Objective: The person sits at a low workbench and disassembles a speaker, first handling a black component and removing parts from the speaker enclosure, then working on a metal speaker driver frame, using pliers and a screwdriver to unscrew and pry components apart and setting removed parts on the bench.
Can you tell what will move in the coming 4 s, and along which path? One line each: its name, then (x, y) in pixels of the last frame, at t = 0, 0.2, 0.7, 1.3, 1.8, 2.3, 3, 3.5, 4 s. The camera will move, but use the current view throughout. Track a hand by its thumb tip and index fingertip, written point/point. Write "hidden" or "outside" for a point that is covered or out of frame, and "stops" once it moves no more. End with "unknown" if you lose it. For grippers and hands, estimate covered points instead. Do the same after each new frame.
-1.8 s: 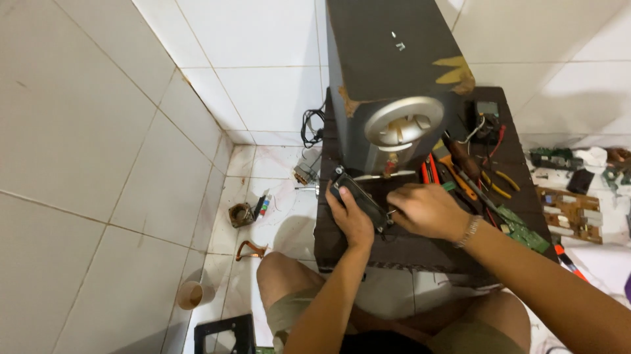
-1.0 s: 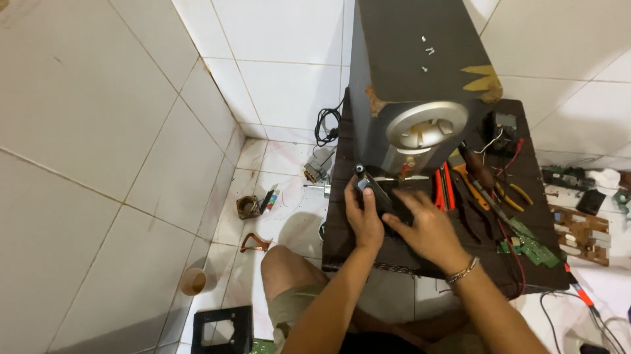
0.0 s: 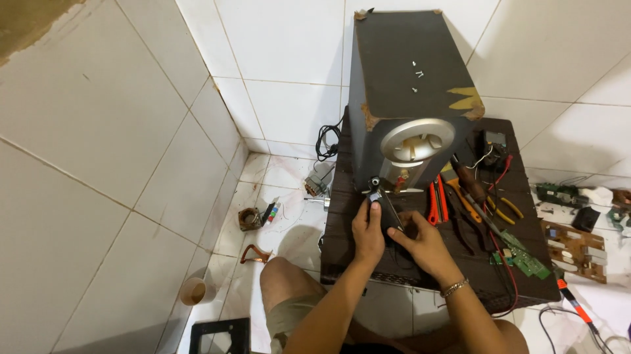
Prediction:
black plastic speaker housing: (385, 211) (387, 216) (375, 214) (382, 220) (390, 216) (389, 209) (405, 234) (404, 239) (409, 225)
oblong metal speaker driver: (389, 213) (393, 223) (384, 220) (391, 218) (397, 213) (394, 210) hidden hidden (409, 240)
left hand: (376, 204)/(381, 197) (364, 202)/(381, 195) (367, 200)/(371, 200) (367, 201)/(377, 198) (378, 202)/(379, 200) (381, 202)/(379, 199) (400, 217)/(395, 207) (403, 215)/(402, 214) (404, 222)/(405, 214)
right hand: (387, 232)/(395, 222) (410, 218)/(405, 240) (393, 225)/(395, 218) (397, 226)/(393, 222) (410, 221)/(415, 216) (398, 228)/(408, 227) (407, 218)/(415, 195) (405, 211)/(410, 202) (404, 209)/(424, 198)

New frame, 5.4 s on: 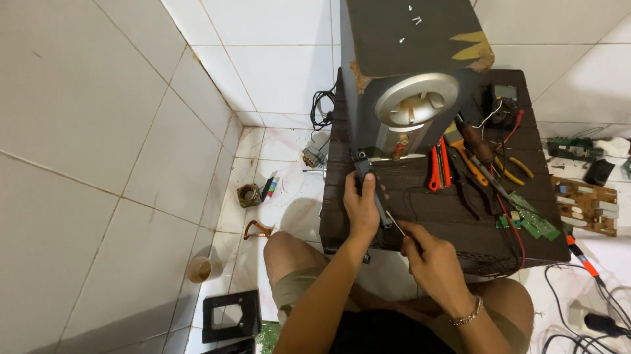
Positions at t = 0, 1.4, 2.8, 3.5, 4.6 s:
oblong metal speaker driver: hidden hidden (372, 170) hidden (533, 172)
green-handled screwdriver: (400, 229) (401, 232) hidden (402, 197) (483, 215)
left hand: (371, 177)/(370, 173) (374, 178)/(372, 172) (374, 176)/(369, 173) (376, 179)/(376, 172) (333, 176)/(356, 175)
right hand: (408, 242)/(399, 224) (408, 238)/(400, 236) (386, 173)/(383, 171) (388, 207)/(394, 200) (545, 191)/(520, 174)

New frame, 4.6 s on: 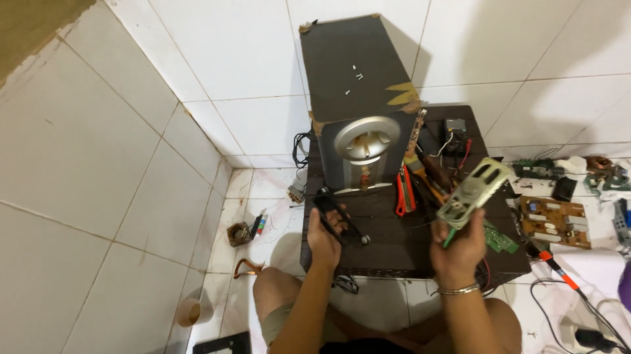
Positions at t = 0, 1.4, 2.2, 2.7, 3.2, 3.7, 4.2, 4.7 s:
black plastic speaker housing: (340, 218) (336, 55) (333, 74) stops
oblong metal speaker driver: (474, 193) (382, 233) (372, 220) (361, 212) stops
green-handled screwdriver: (450, 236) (403, 271) (413, 214) (419, 184) (424, 188) stops
left hand: (311, 209)/(332, 207) (327, 32)/(323, 39) (359, 236)/(357, 227) (356, 225)/(345, 217) (341, 223)/(338, 228) (340, 223)/(340, 227) stops
right hand: (486, 208)/(465, 195) (397, 239)/(378, 240) (373, 233)/(368, 240) (427, 194)/(428, 190) (452, 193)/(450, 187) (425, 221)/(425, 210) (422, 228)/(427, 204) (395, 204)/(412, 187)

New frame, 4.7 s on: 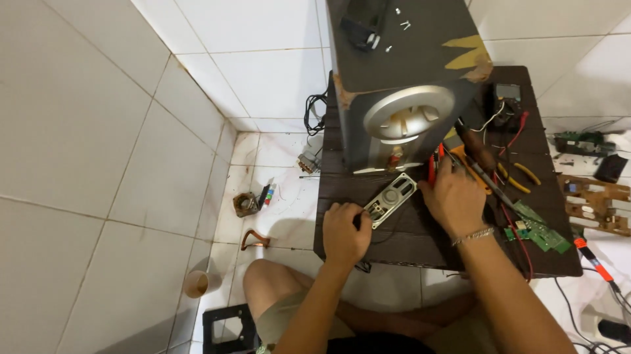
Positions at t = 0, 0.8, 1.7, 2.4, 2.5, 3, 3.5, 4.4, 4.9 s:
red utility knife: (435, 167) (434, 228) (391, 195) (397, 197) (403, 199) (471, 252) (476, 246) hidden hidden
left hand: (366, 211)/(365, 219) (373, 215)/(365, 223) (370, 216)/(365, 210) (368, 220)/(363, 212) (371, 223)/(368, 215) (388, 229)/(390, 225) (390, 228)/(390, 224) (390, 228)/(384, 222) (375, 217)/(373, 210)
right hand: (423, 187)/(445, 169) (427, 227)/(427, 207) (384, 208)/(396, 195) (389, 213)/(401, 194) (398, 213)/(404, 192) (412, 225)/(415, 223) (414, 217)/(416, 213) (403, 219)/(406, 218) (394, 213)/(398, 214)

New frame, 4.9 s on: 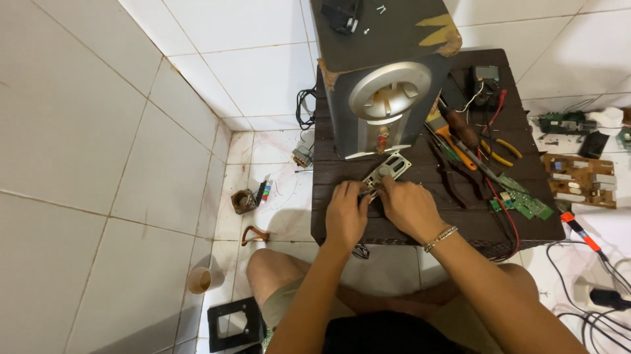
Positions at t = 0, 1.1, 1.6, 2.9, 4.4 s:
left hand: (367, 196)/(365, 190) (359, 187)/(357, 187) stops
right hand: (385, 192)/(389, 192) (372, 188)/(373, 186) stops

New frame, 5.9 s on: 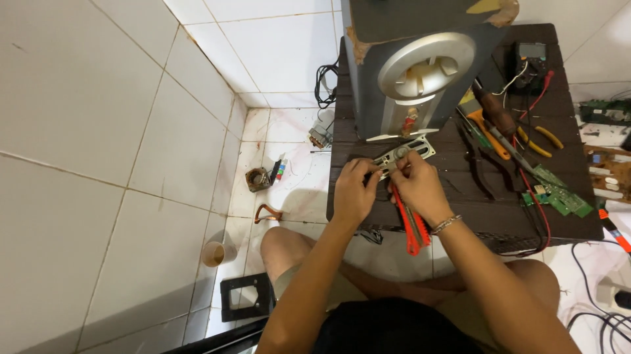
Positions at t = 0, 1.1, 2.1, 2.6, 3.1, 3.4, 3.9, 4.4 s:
red utility knife: (410, 220) (415, 221) (464, 187) (457, 162) stops
yellow-handled cutting pliers: (537, 139) (537, 139) (537, 139) (537, 139) (537, 139) (535, 136) (552, 144) (501, 139)
right hand: (395, 175)/(396, 172) (387, 176)/(391, 169) (472, 138)/(475, 134) (574, 136)/(544, 130) outside (542, 139)/(540, 134) (586, 124)/(595, 121) (554, 157)/(534, 174)

